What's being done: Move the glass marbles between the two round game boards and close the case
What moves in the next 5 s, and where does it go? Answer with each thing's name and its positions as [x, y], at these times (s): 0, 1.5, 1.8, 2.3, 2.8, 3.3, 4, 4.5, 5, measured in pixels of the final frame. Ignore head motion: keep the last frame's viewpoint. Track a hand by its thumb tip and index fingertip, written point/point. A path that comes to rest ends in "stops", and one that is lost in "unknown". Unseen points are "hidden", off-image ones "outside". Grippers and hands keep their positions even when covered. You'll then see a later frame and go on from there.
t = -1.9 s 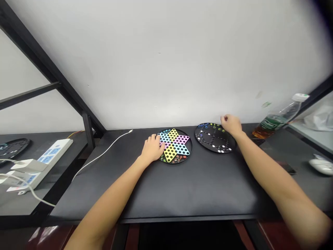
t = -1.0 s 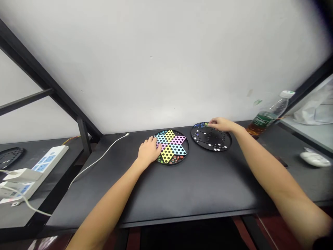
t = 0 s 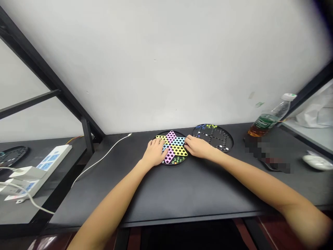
bunch of orange glass marbles: hidden hidden hidden hidden [196, 139] hidden hidden [222, 127] hidden
right hand: [185, 146]/[186, 146] [179, 145]/[185, 150] [180, 146]/[184, 150] [180, 147]/[186, 153] [189, 130]/[195, 138] [189, 132]/[192, 137] [184, 144]/[190, 147] [218, 118]/[220, 123] [215, 126]/[218, 128]

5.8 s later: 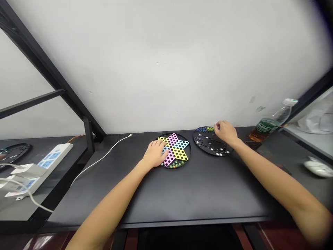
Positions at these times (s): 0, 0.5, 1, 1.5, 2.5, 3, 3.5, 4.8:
bunch of green glass marbles: [177, 164] [178, 156] hidden hidden hidden hidden hidden hidden
bunch of clear whitish glass marbles: hidden [164, 163] [172, 164] stops
left hand: [168, 150]/[168, 145] [162, 146]/[156, 146] [162, 146]/[159, 147] [162, 146]/[160, 145] stops
right hand: [216, 125]/[216, 127] [180, 161]/[178, 158] [182, 149]/[183, 149] [181, 149]/[182, 149] [179, 151]/[182, 155] [179, 150]/[182, 157] [178, 150]/[181, 153] [198, 132]/[201, 134]

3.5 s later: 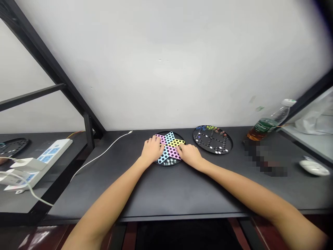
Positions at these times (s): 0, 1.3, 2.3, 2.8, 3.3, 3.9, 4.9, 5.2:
round Chinese checkers board with colorful star: [170, 147] [170, 148] [170, 147] [170, 149] [165, 145] [167, 158] stops
bunch of clear whitish glass marbles: [170, 162] [170, 162] [170, 162] [171, 163] [173, 157] [182, 149] hidden hidden
right hand: [177, 148]/[180, 151] [197, 131]/[200, 132] [185, 150]/[187, 153] [183, 161]/[186, 161] [203, 131]/[204, 132] [185, 152]/[182, 151] [178, 147]/[181, 154] [179, 149]/[181, 155]

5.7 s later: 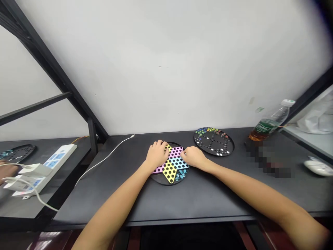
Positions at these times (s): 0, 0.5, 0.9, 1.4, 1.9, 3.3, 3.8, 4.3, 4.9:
bunch of clear whitish glass marbles: hidden [196, 142] hidden hidden hidden hidden hidden [211, 134] [211, 134]
bunch of light blue glass marbles: [181, 175] [181, 175] [181, 175] [181, 175] [181, 175] [181, 175] [181, 175] [181, 167] [183, 149]
left hand: [167, 149]/[167, 146] [167, 148]/[167, 146] [168, 148]/[167, 146] [168, 149]/[168, 146] [168, 149]/[168, 146] [167, 149]/[167, 146] [167, 149]/[167, 146] [165, 147]/[163, 145] [160, 146]/[156, 146]
right hand: [183, 152]/[186, 158] [190, 138]/[196, 141] [183, 143]/[187, 149] [182, 157]/[186, 159] [182, 158]/[188, 163] [205, 133]/[208, 134] [213, 129]/[214, 131] [186, 178]/[187, 179] [182, 153]/[182, 151]

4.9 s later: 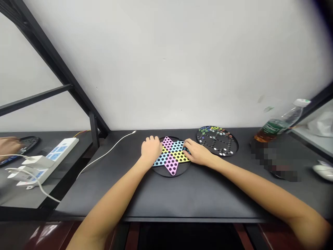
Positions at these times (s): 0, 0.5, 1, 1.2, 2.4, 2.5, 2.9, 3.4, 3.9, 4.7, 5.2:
bunch of light blue glass marbles: [185, 147] [184, 146] hidden hidden [195, 143] [198, 140] hidden hidden hidden [232, 118] hidden
right hand: [184, 151]/[183, 149] [183, 149]/[182, 147] [183, 148]/[183, 150] [183, 148]/[184, 151] [189, 135]/[192, 141] [192, 134]/[195, 137] [186, 144]/[186, 146] [183, 149]/[187, 151] [213, 128]/[215, 133] [229, 116]/[229, 120] [220, 133]/[227, 140]

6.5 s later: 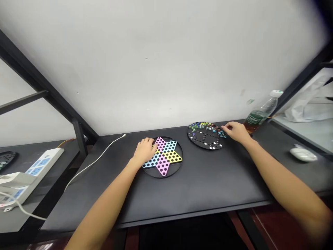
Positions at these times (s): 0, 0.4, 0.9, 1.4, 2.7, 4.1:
left hand: [156, 144]/[154, 142] [156, 144]/[154, 142] [156, 144]/[154, 142] [156, 144]/[155, 142] [134, 149]/[134, 142] [134, 149]/[134, 142]
right hand: [221, 127]/[225, 130] [213, 132]/[212, 130] [220, 128]/[220, 128] [205, 140]/[204, 143] [173, 141]/[171, 136] [179, 140]/[178, 137]

